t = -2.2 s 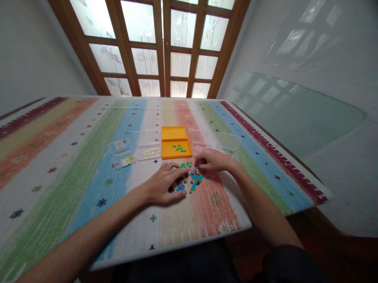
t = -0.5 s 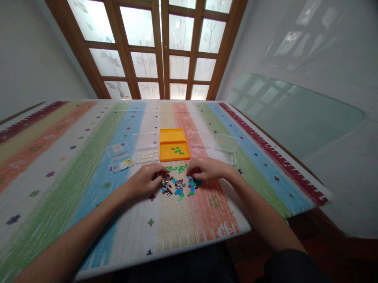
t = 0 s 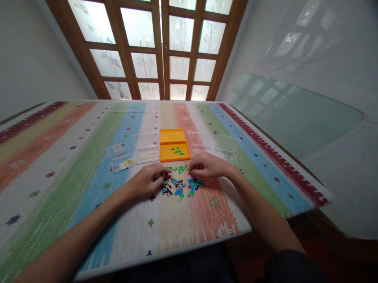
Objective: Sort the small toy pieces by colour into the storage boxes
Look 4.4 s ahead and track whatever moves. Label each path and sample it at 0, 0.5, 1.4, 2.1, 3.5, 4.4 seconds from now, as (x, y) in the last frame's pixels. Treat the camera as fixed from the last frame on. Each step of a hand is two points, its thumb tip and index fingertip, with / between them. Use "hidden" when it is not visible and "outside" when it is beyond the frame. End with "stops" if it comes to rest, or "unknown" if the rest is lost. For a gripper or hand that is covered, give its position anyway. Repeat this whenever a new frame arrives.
left hand: (164, 176)/(171, 176) (169, 183)/(178, 184) (164, 171)/(168, 167) (167, 172)/(172, 166) stops

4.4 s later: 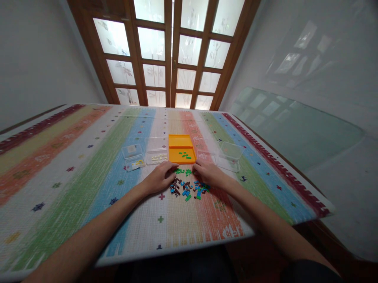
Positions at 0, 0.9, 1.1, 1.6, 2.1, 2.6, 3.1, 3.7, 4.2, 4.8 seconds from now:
small green toy piece: hidden hidden hidden hidden hidden (192, 171) (182, 155) (175, 154) stops
small green toy piece: hidden hidden hidden hidden hidden hidden hidden hidden (198, 169) (192, 157)
right hand: (197, 173)/(194, 174) (197, 175)/(194, 175) (196, 174)/(193, 174) (195, 174)/(193, 174) (193, 175)/(192, 174) (194, 175)/(192, 174) (185, 160)/(183, 160) (180, 158)/(176, 157) (202, 172)/(199, 173) (194, 159)/(191, 160)

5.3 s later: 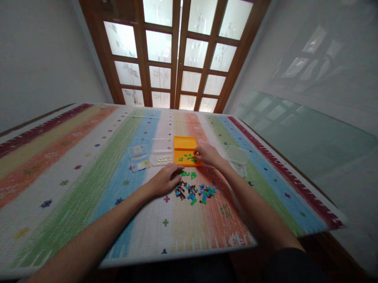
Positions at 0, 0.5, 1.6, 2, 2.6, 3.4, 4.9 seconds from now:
right hand: (196, 156)/(194, 156) (197, 178)/(191, 175) (200, 177)/(193, 176) (200, 177)/(195, 176) (199, 177)/(194, 177) (200, 177)/(196, 176) (203, 176)/(199, 177)

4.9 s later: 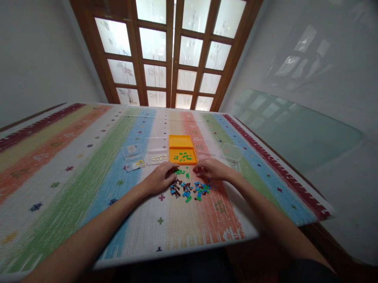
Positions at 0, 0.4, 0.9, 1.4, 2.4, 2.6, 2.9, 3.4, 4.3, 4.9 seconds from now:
small green toy piece: (187, 169) (186, 168) (188, 167) (189, 153) hidden hidden hidden hidden hidden hidden
right hand: (198, 174)/(194, 175) (191, 170)/(188, 172) (190, 169)/(189, 171) (190, 153)/(189, 153) (188, 180)/(185, 177) (188, 179)/(186, 178) (188, 179)/(186, 177) (193, 174)/(187, 174) (193, 175)/(190, 176) (191, 174)/(188, 177)

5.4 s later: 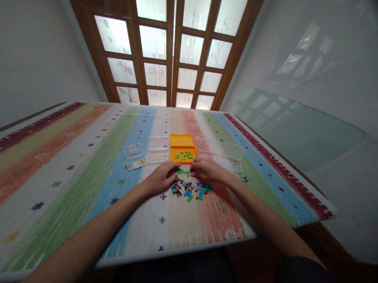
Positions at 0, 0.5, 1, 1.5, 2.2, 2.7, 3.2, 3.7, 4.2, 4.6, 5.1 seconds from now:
small green toy piece: (191, 171) (192, 171) (192, 170) (192, 157) hidden hidden hidden hidden hidden hidden hidden
small green toy piece: hidden hidden hidden hidden (188, 174) (188, 174) (187, 174) (185, 162) (181, 155) hidden hidden
right hand: (192, 175)/(191, 175) (196, 174)/(192, 176) (195, 174)/(193, 174) (192, 159)/(192, 160) (196, 158)/(194, 158) (189, 179)/(187, 177) (190, 177)/(187, 179) (186, 166)/(185, 167) (182, 155)/(180, 156) (187, 158)/(184, 159) (184, 157)/(181, 158)

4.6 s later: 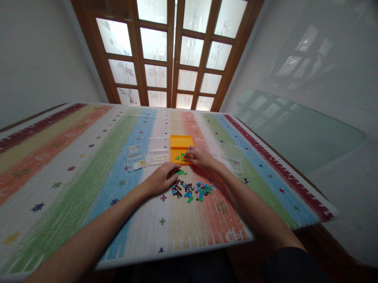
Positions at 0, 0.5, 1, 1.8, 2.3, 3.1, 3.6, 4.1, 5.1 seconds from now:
right hand: (187, 159)/(184, 160) (184, 158)/(181, 159) (184, 155)/(183, 155) (184, 153)/(184, 155) (188, 156)/(183, 155) (183, 156)/(180, 157) (187, 160)/(183, 160) (185, 175)/(186, 175) (188, 172)/(188, 171)

